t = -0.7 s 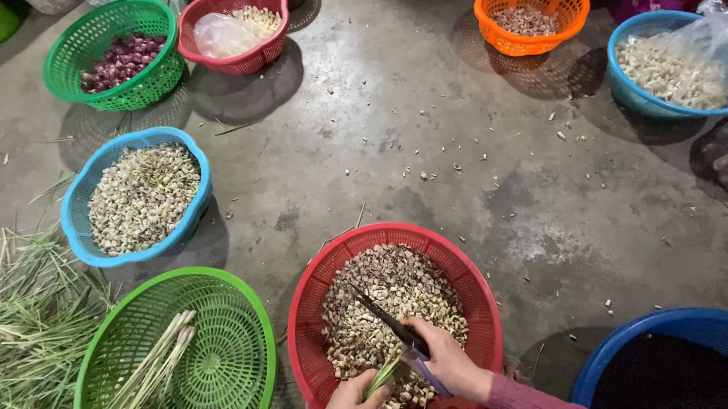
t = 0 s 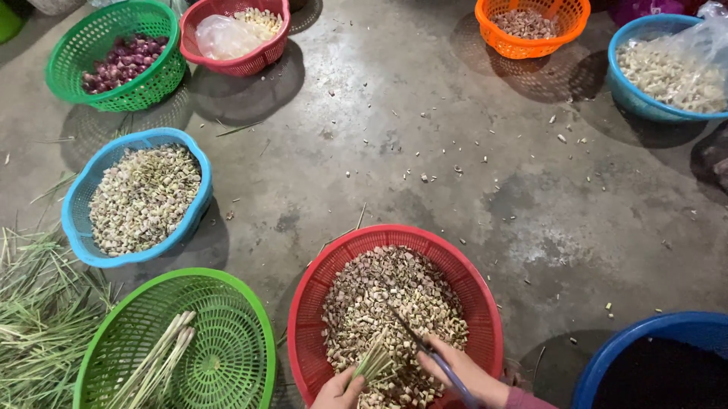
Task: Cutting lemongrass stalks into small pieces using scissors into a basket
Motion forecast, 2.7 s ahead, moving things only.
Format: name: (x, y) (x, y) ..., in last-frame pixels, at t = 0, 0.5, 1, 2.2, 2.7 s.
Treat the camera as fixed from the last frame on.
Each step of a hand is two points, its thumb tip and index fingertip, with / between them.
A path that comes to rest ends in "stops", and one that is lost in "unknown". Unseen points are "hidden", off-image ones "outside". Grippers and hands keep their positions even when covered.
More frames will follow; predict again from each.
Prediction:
scissors with blue handles: (425, 349) (423, 358) (421, 363) (412, 368) (412, 367)
bunch of short lemongrass stalks: (371, 366) (374, 369) (373, 369) (382, 372) (384, 373)
left hand: (362, 379)/(370, 371) (365, 384)/(372, 382) (365, 383)/(372, 380) (370, 386)/(383, 372) (372, 385)/(384, 378)
right hand: (421, 357)/(421, 359) (415, 369)/(426, 374) (412, 373)/(423, 379) (407, 381)/(409, 378) (407, 383)/(413, 379)

